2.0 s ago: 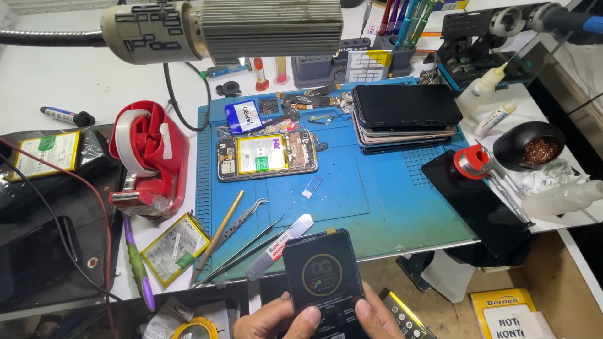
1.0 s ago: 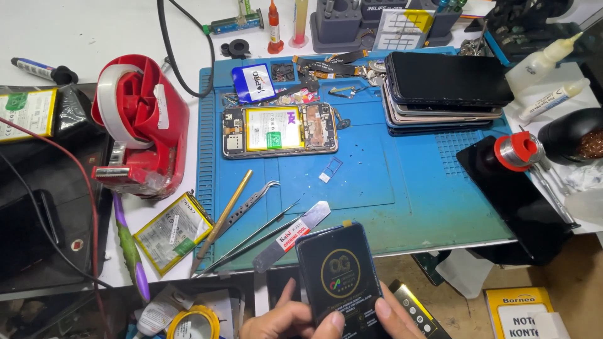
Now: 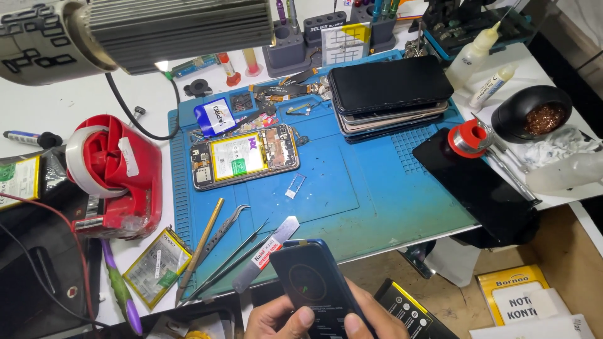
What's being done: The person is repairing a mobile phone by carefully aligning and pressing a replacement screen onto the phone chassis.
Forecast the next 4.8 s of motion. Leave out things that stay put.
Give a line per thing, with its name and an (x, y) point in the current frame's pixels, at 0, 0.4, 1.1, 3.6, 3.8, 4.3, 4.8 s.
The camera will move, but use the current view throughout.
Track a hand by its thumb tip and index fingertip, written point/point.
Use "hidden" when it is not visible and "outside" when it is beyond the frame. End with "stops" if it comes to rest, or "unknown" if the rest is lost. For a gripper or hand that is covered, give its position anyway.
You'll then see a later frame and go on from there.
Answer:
left hand: (313, 308)/(322, 295) (309, 307)/(319, 295) (305, 307)/(313, 301) (298, 307)/(314, 297) (300, 306)/(316, 298) stops
right hand: (353, 308)/(330, 277) (349, 295)/(327, 273) (351, 288)/(321, 277) (293, 299)/(321, 305) (292, 284)/(322, 296) (312, 325)/(313, 289) (310, 311)/(317, 287)

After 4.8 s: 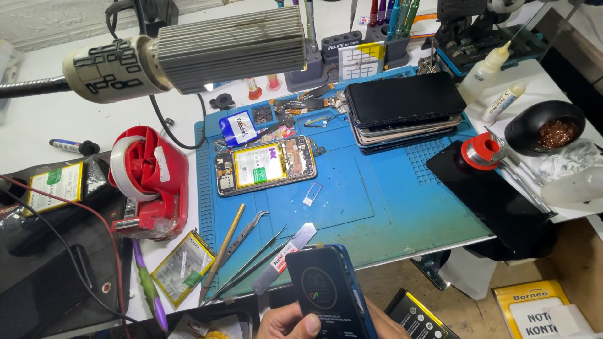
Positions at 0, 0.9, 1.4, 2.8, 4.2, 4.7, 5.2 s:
black replacement phone screen with gold logo: (326, 301) (349, 314) (346, 315) (356, 316) (349, 310) (347, 310) (344, 315)
blue phone chassis: (336, 298) (363, 311) (359, 311) (367, 310) (352, 306) (356, 304) (354, 308)
left hand: (319, 313)/(333, 304) (335, 316)/(348, 312) (336, 319)/(348, 312) outside (335, 337)/outside (335, 317)/(343, 312) (330, 321)/(345, 310)
right hand: (326, 316)/(332, 293) (343, 306)/(364, 236) (383, 300)/(354, 306) (390, 291)/(358, 282) (362, 333)/(384, 294) (383, 301)/(360, 292) (377, 304)/(358, 314)

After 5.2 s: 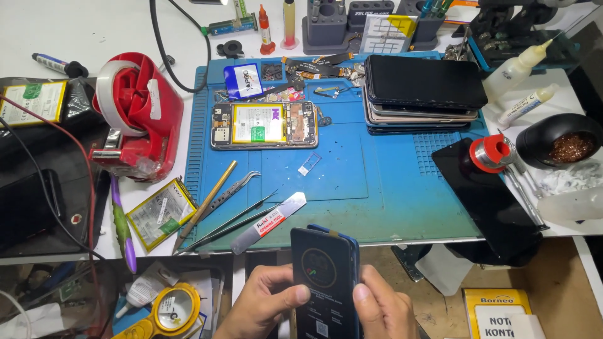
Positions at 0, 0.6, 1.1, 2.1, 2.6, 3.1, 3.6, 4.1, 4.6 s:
black replacement phone screen with gold logo: (323, 287) (320, 294) (312, 299) (318, 300) (322, 287) (331, 286) stops
blue phone chassis: (334, 282) (331, 288) (325, 295) (329, 295) (329, 283) (336, 286) (334, 289) stops
left hand: (308, 290)/(325, 283) (306, 297)/(321, 292) (300, 303)/(317, 295) (302, 300)/(319, 291) (305, 299)/(302, 304) (309, 308)/(300, 315) (307, 314)/(312, 327) (299, 319)/(312, 321) (295, 318)/(306, 325)
right hand: (359, 281)/(336, 289) (353, 298)/(328, 290) (345, 313)/(320, 289) (352, 296)/(327, 298) (362, 263)/(326, 259) (369, 270)/(337, 258) (372, 273)/(347, 268) (375, 280)/(353, 270) (364, 301)/(370, 277)

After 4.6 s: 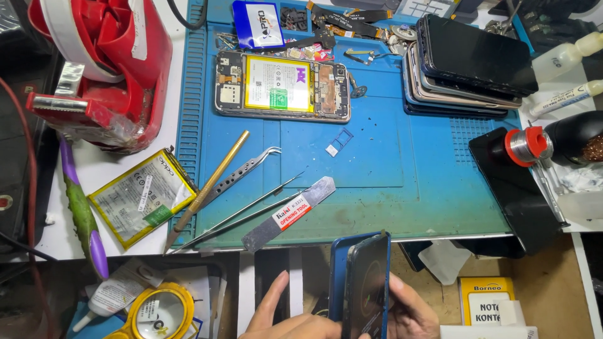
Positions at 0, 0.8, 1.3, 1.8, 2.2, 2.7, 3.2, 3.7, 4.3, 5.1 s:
black replacement phone screen with gold logo: (366, 293) (361, 288) (367, 292) (380, 318) (383, 330) outside outside outside outside outside
blue phone chassis: (354, 289) (354, 284) (373, 284) (404, 302) (418, 326) (406, 327) (400, 318) outside outside outside
left hand: outside (352, 324)/(340, 334) (352, 298)/(341, 322) (371, 336)/(376, 313) (365, 332)/(371, 316) outside outside (508, 303)/(519, 307) (415, 260)/(444, 274) (446, 310)/(417, 271)
right hand: (389, 302)/(390, 274) (392, 270)/(356, 254) (391, 309)/(347, 268) (437, 291)/(352, 279) (455, 332)/(369, 287) outside/(362, 305) outside/(358, 299) outside/(344, 318) outside/(349, 333) outside/(345, 332)

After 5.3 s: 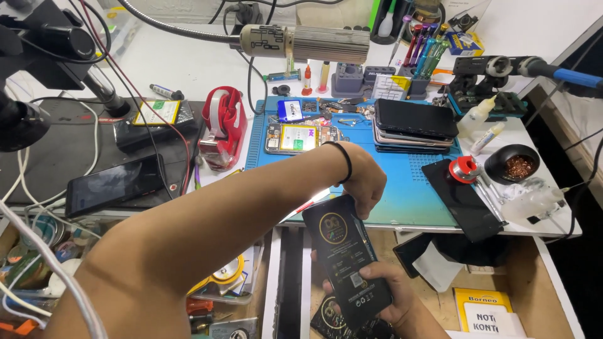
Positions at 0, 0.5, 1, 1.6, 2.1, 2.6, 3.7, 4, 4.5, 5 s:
black replacement phone screen with gold logo: (346, 261) (341, 257) (355, 251) (348, 248) (346, 248) (346, 248) (351, 247) (352, 247) (360, 236) (360, 236)
blue phone chassis: (352, 257) (346, 256) (363, 249) (358, 242) (353, 244) (353, 243) (355, 242) (356, 242) (368, 235) (367, 235)
left hand: (364, 218)/(357, 212) (363, 226)/(361, 215) (373, 202)/(385, 204) (362, 220)/(343, 217) (370, 221)/(356, 216) (370, 221)/(353, 217) (374, 218)/(364, 214) (374, 218)/(362, 217) (313, 167)/(308, 166) (294, 193)/(284, 192)
right hand: (360, 273)/(322, 250) (358, 274)/(333, 262) (366, 262)/(332, 242) (354, 257)/(334, 242) (351, 257)/(340, 248) (352, 258)/(342, 238) (353, 252)/(342, 233) (355, 252)/(346, 232) (367, 251)/(343, 217) (365, 249)/(345, 217)

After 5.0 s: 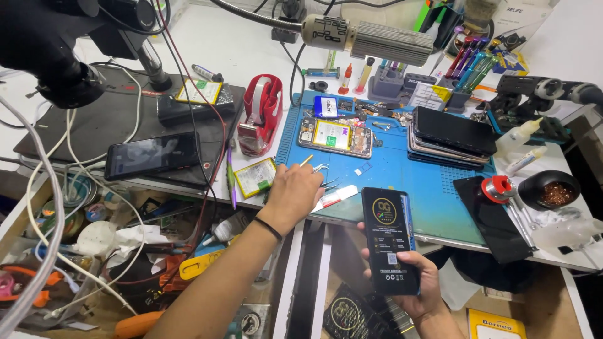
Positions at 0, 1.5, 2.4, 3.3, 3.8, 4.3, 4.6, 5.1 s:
dark straight tweezers: (306, 191) hidden (336, 172) stops
left hand: (323, 190)/(313, 187) (371, 195)/(376, 200) (375, 197)/(378, 204) (377, 195)/(376, 203) (375, 195)/(379, 203) (380, 198)/(382, 203) (376, 196)/(374, 204) (376, 196)/(377, 204)
right hand: (396, 254)/(375, 221) (394, 250)/(373, 235) stops

